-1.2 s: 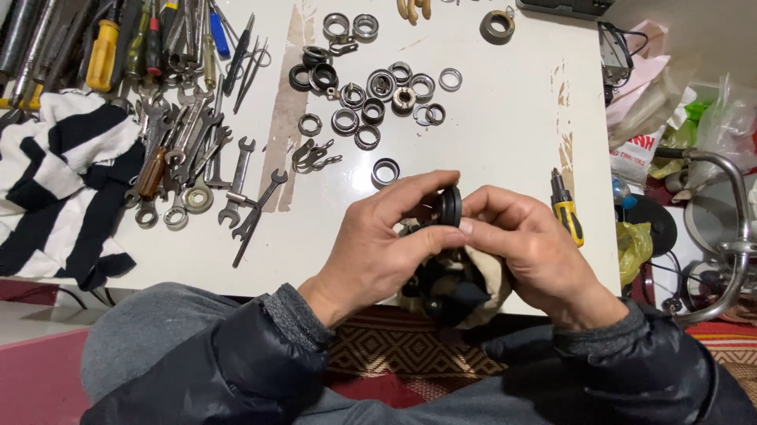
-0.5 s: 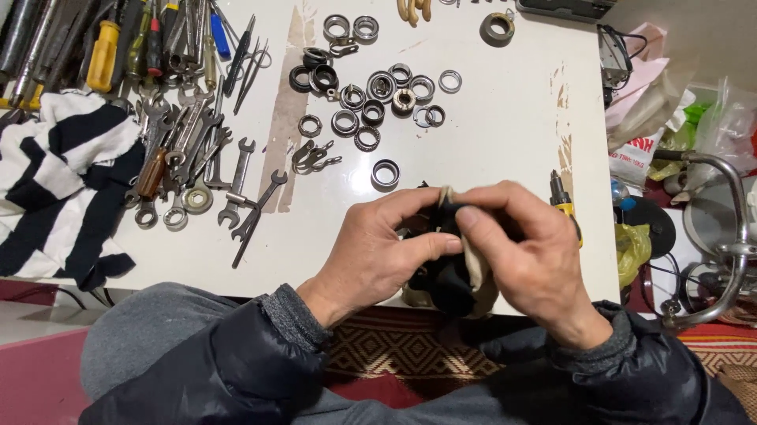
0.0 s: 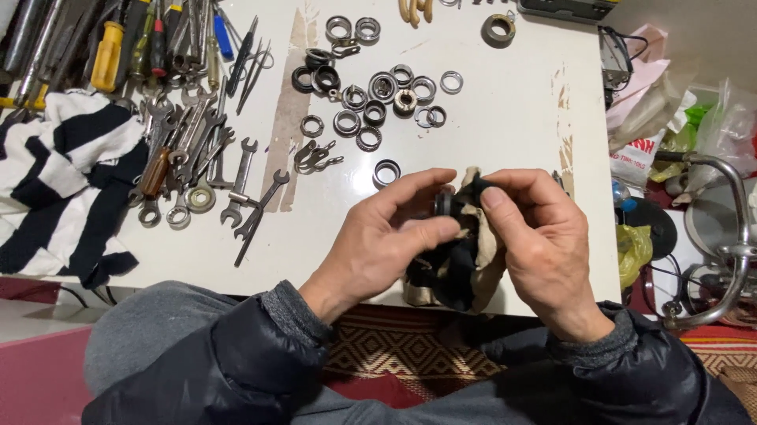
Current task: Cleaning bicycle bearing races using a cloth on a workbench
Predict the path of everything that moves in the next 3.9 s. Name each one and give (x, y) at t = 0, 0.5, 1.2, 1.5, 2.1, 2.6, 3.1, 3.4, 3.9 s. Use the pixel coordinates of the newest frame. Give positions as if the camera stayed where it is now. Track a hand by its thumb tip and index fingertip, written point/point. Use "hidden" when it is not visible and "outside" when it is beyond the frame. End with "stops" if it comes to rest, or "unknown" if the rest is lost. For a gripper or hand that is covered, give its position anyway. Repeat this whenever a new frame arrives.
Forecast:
dark metal bearing race ring: (444, 205) (434, 204) (435, 209) (438, 214) (441, 221) (445, 222) (424, 193) (425, 202) (413, 201)
black and beige cloth: (459, 254) (448, 267) (442, 273) (447, 281) (451, 284) (450, 284) (450, 260) (438, 271) (442, 262)
left hand: (454, 228)/(456, 175) (448, 224)/(444, 182) (445, 225)/(446, 187) (451, 232)/(458, 194) (455, 236)/(466, 201) (452, 240)/(466, 200) (411, 169)/(435, 168) (413, 177)/(437, 184) (407, 177)/(421, 176)
right hand: (490, 194)/(487, 185) (453, 236)/(440, 222) (445, 239)/(436, 229) (461, 240)/(450, 222) (470, 232)/(443, 212) (466, 234)/(444, 219) (480, 206)/(476, 185) (451, 226)/(437, 205) (450, 223)/(463, 169)

